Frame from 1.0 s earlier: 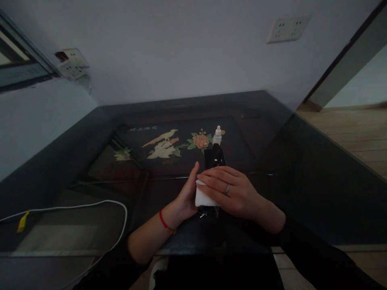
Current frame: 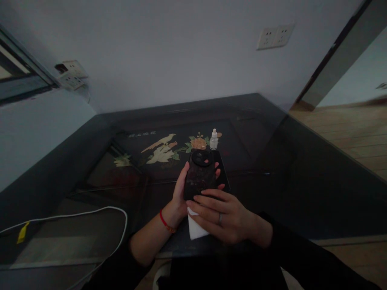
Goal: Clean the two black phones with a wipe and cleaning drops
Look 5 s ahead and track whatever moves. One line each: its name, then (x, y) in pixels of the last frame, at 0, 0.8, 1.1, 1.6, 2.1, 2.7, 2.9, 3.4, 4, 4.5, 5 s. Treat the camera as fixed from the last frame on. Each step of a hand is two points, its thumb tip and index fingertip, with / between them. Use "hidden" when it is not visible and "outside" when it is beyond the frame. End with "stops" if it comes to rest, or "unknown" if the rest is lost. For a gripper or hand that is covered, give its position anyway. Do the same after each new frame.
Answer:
black phone case with charm: (200, 177) (202, 177) (206, 181) (207, 185) (210, 186) (220, 192) (214, 187) (191, 172) (188, 162) (185, 168) (185, 168)
folded white wipe: (197, 226) (229, 215) (236, 152) (239, 168) (243, 151) (229, 147) (240, 150) (233, 155) (231, 156) (228, 160) (232, 161)
left hand: (189, 163)/(208, 160) (193, 162)/(212, 157) (196, 164)/(217, 160) (197, 166)/(217, 164) (201, 168)/(222, 167) (210, 175)/(234, 181) (202, 168)/(226, 171) (194, 160)/(184, 148) (197, 161)/(184, 147) (206, 168)/(199, 157) (203, 162)/(202, 154)
right hand: (205, 222)/(193, 217) (235, 210)/(219, 203) (234, 158)/(225, 155) (239, 171)/(228, 166) (236, 152)/(232, 152) (223, 152)/(222, 153) (233, 155)/(231, 156) (231, 157)/(228, 158) (228, 160)/(226, 159) stops

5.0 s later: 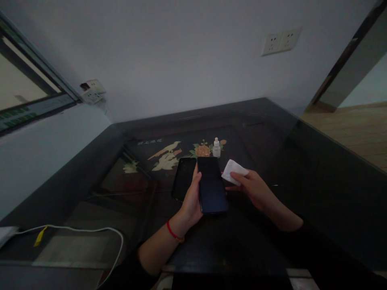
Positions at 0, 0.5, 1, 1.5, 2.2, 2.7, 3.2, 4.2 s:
dark blue smartphone: (212, 185) (226, 203) (225, 202) (223, 200) (223, 205) (220, 200) (219, 197) (218, 197)
folded white wipe: (234, 172) (250, 159) (242, 166) (235, 168) (219, 189) (223, 184) (230, 178) (235, 172)
left hand: (204, 172)/(204, 164) (218, 188)/(221, 175) (219, 187)/(220, 174) (215, 185)/(219, 172) (212, 183)/(224, 179) (209, 179)/(221, 173) (207, 179)/(219, 172) (204, 177)/(218, 170)
right hand: (230, 171)/(225, 170) (242, 161)/(239, 155) (238, 169)/(232, 167) (240, 172)/(228, 164) (227, 186)/(216, 178) (231, 183)/(218, 175) (234, 181)/(219, 173) (238, 176)/(224, 169)

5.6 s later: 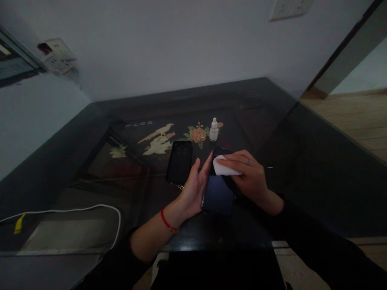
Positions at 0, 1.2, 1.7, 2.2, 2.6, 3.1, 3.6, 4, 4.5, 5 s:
dark blue smartphone: (220, 182) (218, 175) (213, 175) (211, 173) (208, 172) (209, 173) (211, 174) (215, 178) (217, 180) (226, 197)
folded white wipe: (224, 167) (211, 215) (216, 201) (219, 196) (219, 209) (228, 178) (223, 183) (234, 159) (239, 157) (243, 152)
left hand: (200, 158)/(216, 153) (200, 158)/(213, 151) (198, 157)/(210, 149) (196, 155)/(209, 147) (194, 153)/(208, 146) (195, 154)/(209, 147) (199, 156)/(210, 148) (203, 158)/(213, 148) (207, 159)/(217, 148) (216, 168)/(230, 165)
right hand: (227, 168)/(214, 164) (218, 202)/(204, 200) (219, 196)/(207, 192) (222, 193)/(210, 188) (225, 202)/(209, 197) (229, 179)/(218, 174) (227, 181)/(215, 177) (234, 163)/(224, 159) (239, 161)/(228, 155) (240, 154)/(233, 153)

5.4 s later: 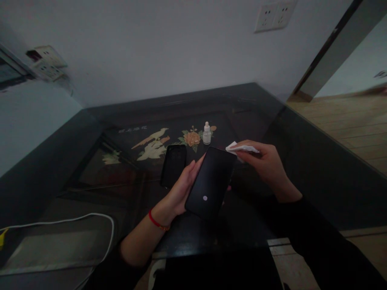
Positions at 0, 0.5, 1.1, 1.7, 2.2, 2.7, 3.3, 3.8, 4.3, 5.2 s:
folded white wipe: (240, 147) (242, 148) (241, 149) (238, 163) (229, 189) (222, 233) (195, 228) (208, 227) (219, 225) (195, 212)
left hand: (197, 161)/(210, 154) (197, 161)/(210, 154) (193, 159)/(211, 154) (196, 162)/(216, 160) (196, 163)/(216, 159) (195, 162)/(213, 158) (194, 162)/(220, 161) (194, 161)/(216, 159) (197, 161)/(220, 160) unknown
right hand: (235, 152)/(230, 150) (237, 152)/(233, 150) (236, 154)/(231, 152) (235, 165)/(227, 162) (230, 185)/(218, 180) (228, 222)/(210, 220) (202, 225)/(192, 223) (216, 223)/(203, 220) (226, 221)/(213, 214) (193, 205)/(188, 207)

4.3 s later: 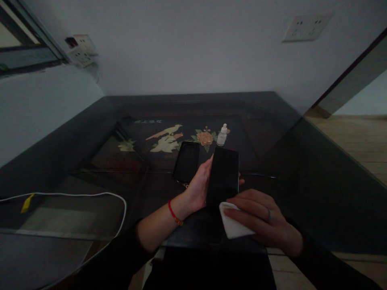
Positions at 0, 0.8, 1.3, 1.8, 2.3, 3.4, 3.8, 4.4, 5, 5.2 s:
dark blue smartphone: (223, 179) (222, 178) (222, 177) (224, 187) (230, 186) (219, 180) (222, 187) (223, 196) (219, 192) (218, 188)
folded white wipe: (233, 222) (210, 206) (218, 182) (225, 167) (246, 142) (247, 147) (239, 148) (236, 156) (215, 188) (212, 191)
right hand: (242, 220)/(227, 212) (210, 200)/(202, 201) (218, 180)/(209, 182) (225, 167)/(217, 168) (238, 147)/(232, 146) (241, 149)/(240, 146) (232, 153)/(229, 151) (233, 159)/(226, 159) (216, 180)/(207, 181) (213, 186)/(205, 186)

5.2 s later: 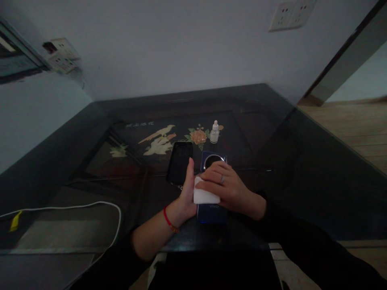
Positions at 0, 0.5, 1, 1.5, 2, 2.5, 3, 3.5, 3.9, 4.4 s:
dark blue smartphone: (212, 188) (211, 183) (204, 175) (204, 174) (200, 172) (205, 176) (209, 180) (205, 177) (199, 173) (201, 177)
folded white wipe: (204, 192) (206, 198) (209, 196) (204, 202) (215, 170) (210, 177) (208, 182) (210, 181) (217, 175) (231, 162)
left hand: (194, 160)/(224, 167) (193, 158)/(226, 165) (185, 153)/(219, 153) (186, 154)/(219, 155) (181, 150)/(211, 150) (187, 154)/(217, 155) (192, 156)/(222, 160) (188, 153)/(216, 155) (183, 149)/(210, 150) (185, 151)/(214, 153)
right hand: (204, 186)/(196, 187) (205, 194)/(196, 193) (211, 189)/(203, 188) (207, 194)/(197, 193) (218, 173)/(207, 168) (213, 182)/(203, 176) (210, 188)/(199, 180) (214, 191)/(202, 183) (217, 185)/(207, 177) (231, 166)/(220, 162)

